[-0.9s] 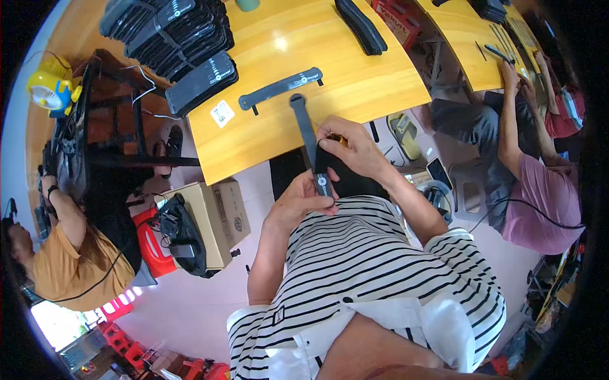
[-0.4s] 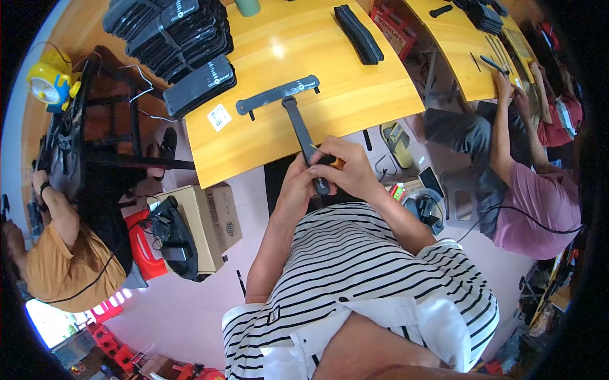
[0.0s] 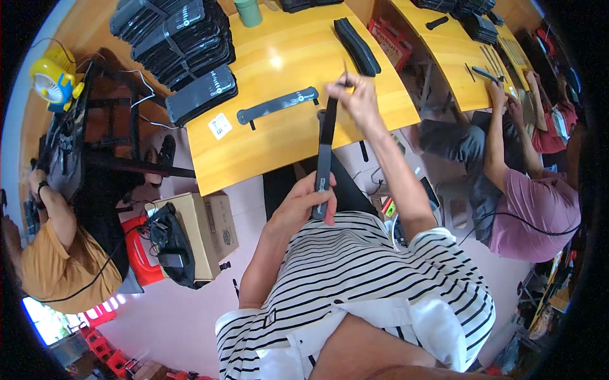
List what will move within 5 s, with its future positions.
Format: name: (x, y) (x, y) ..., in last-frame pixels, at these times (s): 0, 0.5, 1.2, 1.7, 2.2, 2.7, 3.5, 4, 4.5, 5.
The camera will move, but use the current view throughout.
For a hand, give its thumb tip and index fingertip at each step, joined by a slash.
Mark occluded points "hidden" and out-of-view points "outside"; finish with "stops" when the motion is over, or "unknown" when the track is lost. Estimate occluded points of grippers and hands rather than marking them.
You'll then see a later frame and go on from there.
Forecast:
dark gray strap with white logo: (329, 119) (333, 108) (339, 89) (316, 162) (292, 168) (291, 137) (280, 114) stops
thin stack of dark gray straps with white logo: (324, 167) (288, 182) (226, 156) (215, 146) stops
small screwdriver with black and orange handle: (347, 81) (370, 78) (407, 76) (363, 129) (351, 147) (354, 125) (333, 95) stops
left hand: (329, 191)/(331, 182) (288, 217)/(292, 209) (233, 167)/(222, 165) (342, 218)/(345, 197) (275, 159)/(290, 155) (247, 146)/(250, 142) (240, 125)/(241, 127) stops
right hand: (328, 89)/(334, 91) outside (385, 84)/(385, 83) (345, 147)/(340, 139) (333, 157)/(331, 149) (337, 125)/(337, 127) (320, 101)/(324, 106) stops

